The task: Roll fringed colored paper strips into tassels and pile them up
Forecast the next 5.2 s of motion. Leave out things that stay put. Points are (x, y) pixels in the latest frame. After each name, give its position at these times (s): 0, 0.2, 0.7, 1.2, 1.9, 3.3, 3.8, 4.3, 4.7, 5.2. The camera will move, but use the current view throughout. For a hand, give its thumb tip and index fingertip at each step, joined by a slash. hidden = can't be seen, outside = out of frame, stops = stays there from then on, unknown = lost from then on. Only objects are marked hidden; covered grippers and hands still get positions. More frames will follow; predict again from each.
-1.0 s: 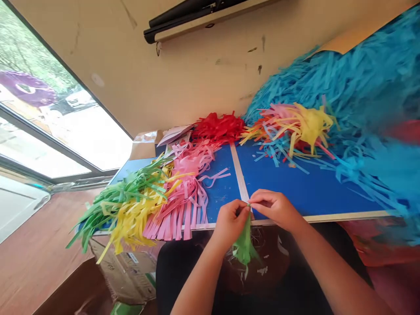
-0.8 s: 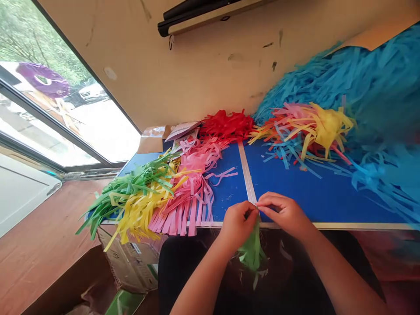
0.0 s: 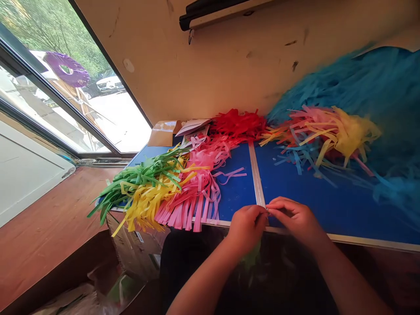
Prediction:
green fringed paper tassel: (253, 249) (252, 248) (255, 247) (253, 248) (253, 244) (258, 248) (255, 243) (254, 245) (258, 242) (258, 242)
right hand: (268, 210)/(265, 213) (270, 208)/(266, 209) (267, 207)/(266, 209) (269, 208)/(267, 211) (273, 206)/(272, 208) (272, 208)/(270, 214) (275, 205)/(272, 209) (270, 210)/(268, 214) (278, 207)/(277, 214) (281, 205)/(282, 212)

